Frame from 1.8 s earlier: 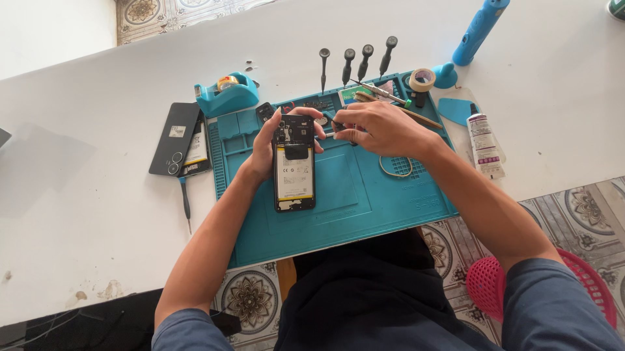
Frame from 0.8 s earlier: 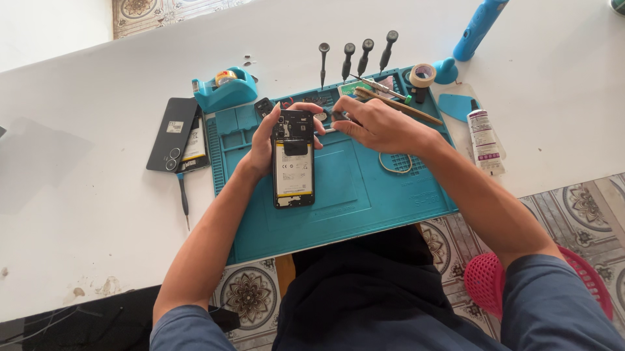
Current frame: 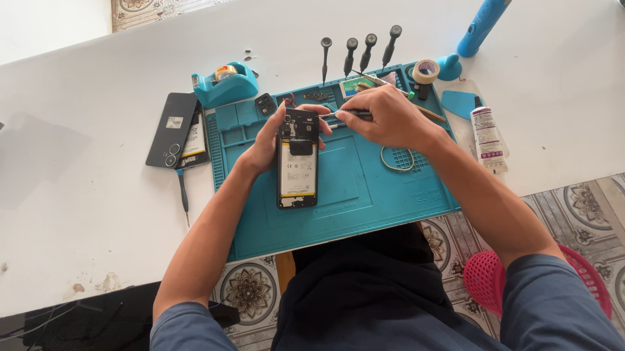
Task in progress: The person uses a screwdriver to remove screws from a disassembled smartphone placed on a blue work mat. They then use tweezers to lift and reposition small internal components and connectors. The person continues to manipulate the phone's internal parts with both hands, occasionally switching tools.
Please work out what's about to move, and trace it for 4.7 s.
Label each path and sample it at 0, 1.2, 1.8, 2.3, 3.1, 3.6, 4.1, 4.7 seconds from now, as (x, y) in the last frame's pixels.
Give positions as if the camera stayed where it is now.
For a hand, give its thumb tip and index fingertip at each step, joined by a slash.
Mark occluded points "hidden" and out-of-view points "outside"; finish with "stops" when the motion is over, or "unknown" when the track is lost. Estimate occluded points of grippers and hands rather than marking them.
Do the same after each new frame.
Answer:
opened black smartphone with exposed battery: (298, 159) (289, 163) (287, 165) (285, 166) (287, 167) (288, 167) (286, 173) (286, 177)
dark gray precision screwdriver: (350, 114) (337, 116) (331, 122) (334, 121) (331, 123) (331, 123) (328, 126) (334, 130)
left hand: (288, 88)/(344, 98) (289, 102)/(325, 113) (288, 109)/(320, 116) (284, 112)/(316, 118) (289, 117)/(317, 120) (290, 118)/(317, 122) (283, 125)/(312, 129) (282, 127)/(312, 131)
right hand: (336, 117)/(337, 111) (326, 126)/(328, 113) (321, 132)/(322, 122) (322, 126)/(313, 124) (314, 128)/(328, 125) (317, 130)/(325, 119) (318, 136)/(325, 115) (318, 138)/(330, 131)

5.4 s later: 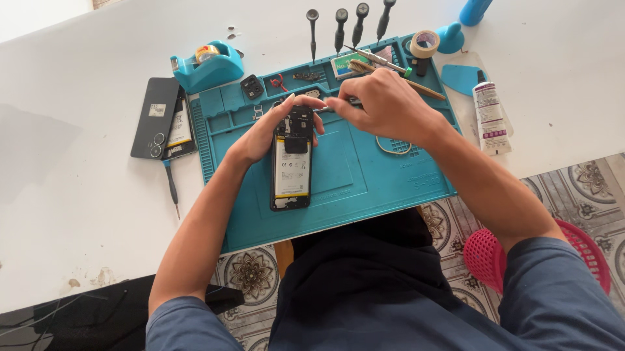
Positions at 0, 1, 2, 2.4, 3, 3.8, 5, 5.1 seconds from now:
dark gray precision screwdriver: (350, 101) (343, 107) (345, 105) (346, 105) (347, 105) (336, 113) stops
left hand: (290, 96)/(324, 104) (289, 101)/(323, 110) (288, 103)/(320, 114) (289, 104)/(319, 113) (290, 102)/(319, 111) (289, 106)/(320, 113) stops
right hand: (336, 113)/(344, 102) (338, 118)/(339, 101) (333, 115)/(334, 102) (329, 116)/(333, 102) (327, 113)/(331, 104) (326, 125)/(330, 109) (333, 131)/(329, 91) (327, 134)/(327, 91)

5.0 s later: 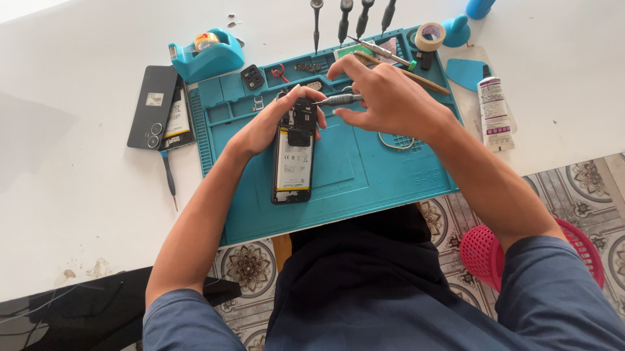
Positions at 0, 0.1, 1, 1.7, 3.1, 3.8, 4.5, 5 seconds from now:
opened black smartphone with exposed battery: (294, 151) (294, 151) (293, 153) (294, 154) (294, 152) (300, 153) (306, 150) (317, 147)
dark gray precision screwdriver: (343, 98) (343, 98) (344, 98) (352, 97) (366, 117) (347, 99) (354, 96) (362, 94)
left hand: (293, 89)/(323, 100) (292, 88)/(322, 101) (294, 86)/(325, 100) (293, 85)/(324, 101) (294, 90)/(325, 99) (280, 85)/(327, 96) (275, 84)/(333, 88) (295, 81)/(343, 84)
right hand: (338, 114)/(334, 74) (332, 117)/(333, 73) (336, 115)/(335, 78) (335, 110)/(343, 89) (362, 123)/(339, 110) (334, 108)/(326, 98) (336, 101)/(348, 98) (344, 104)/(345, 94)

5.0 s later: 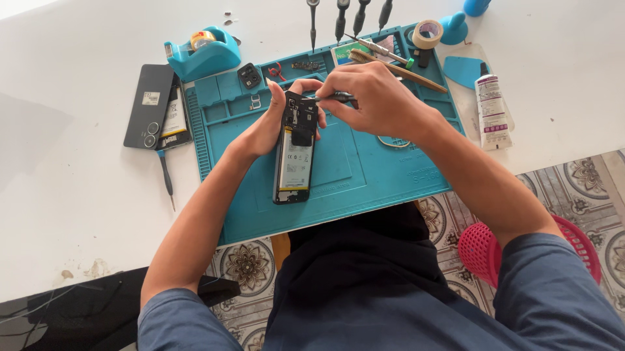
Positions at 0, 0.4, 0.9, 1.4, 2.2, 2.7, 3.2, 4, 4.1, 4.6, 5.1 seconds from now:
opened black smartphone with exposed battery: (296, 149) (291, 149) (297, 140) (283, 167) (286, 177) stops
dark gray precision screwdriver: (340, 98) (322, 84) (313, 44) (331, 29) (319, 114) (319, 114) (317, 120) (313, 129) stops
left hand: (270, 84)/(323, 87) (259, 70)/(321, 78) (252, 63)/(316, 64) (334, 130)/(317, 131) (318, 146)/(312, 135) (321, 145)/(317, 135) (324, 144)/(326, 129) (324, 165)/(336, 128) (323, 162)/(324, 128) (313, 165)/(320, 133) (315, 153)/(305, 132)
right hand: (322, 107)/(322, 97) (319, 89)/(301, 77) (301, 40)/(310, 5) (317, 8)/outside (307, 118)/(308, 108) (307, 120)/(309, 110) (304, 127)/(307, 121) (310, 144)/(316, 129) stops

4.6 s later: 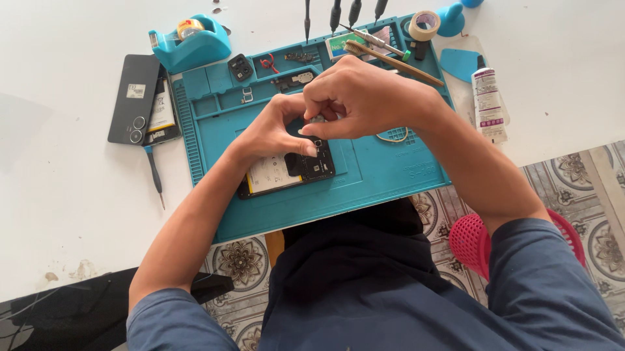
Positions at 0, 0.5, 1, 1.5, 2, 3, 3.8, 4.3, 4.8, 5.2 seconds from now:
dark gray precision screwdriver: (318, 120) (318, 120) (325, 90) (321, 88) (327, 85) (325, 122) (326, 124) stops
left hand: (315, 153)/(319, 121) (316, 141)/(304, 120) (316, 125)/(314, 104) (322, 114)/(316, 108) (314, 102)/(317, 97) (331, 151)/(335, 137) (326, 159)/(322, 135) (325, 157)/(311, 137) (323, 164)/(311, 141) (321, 158)/(304, 136)
right hand: (311, 137)/(317, 122) (312, 133)/(317, 121) (315, 79)/(329, 74) (313, 78)/(326, 72) (320, 71)/(333, 69) (314, 122)/(329, 113) (321, 135)/(334, 126) (318, 141)/(328, 131) (314, 145)/(344, 129) (312, 138)/(339, 125)

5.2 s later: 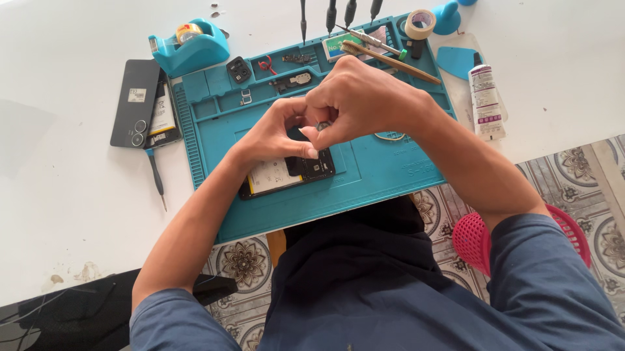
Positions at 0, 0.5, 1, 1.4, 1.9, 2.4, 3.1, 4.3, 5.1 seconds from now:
dark gray precision screwdriver: (323, 127) (327, 121) (327, 92) (326, 86) (317, 105) (308, 116) (307, 116) (291, 122) (287, 122)
left hand: (320, 156)/(304, 135) (310, 144)/(308, 130) (320, 130)/(314, 109) (320, 117)/(315, 112) (300, 98)/(307, 102) (313, 139)/(304, 127) (310, 139)/(299, 129) (299, 159)/(304, 125) (290, 156)/(306, 124)
right hand: (311, 136)/(338, 124) (317, 128)/(344, 116) (321, 74)/(343, 73) (321, 64)/(342, 65) (314, 80)/(338, 81) (303, 101)/(321, 101) (296, 109)/(317, 106) (282, 141)/(279, 122) (281, 141)/(279, 124)

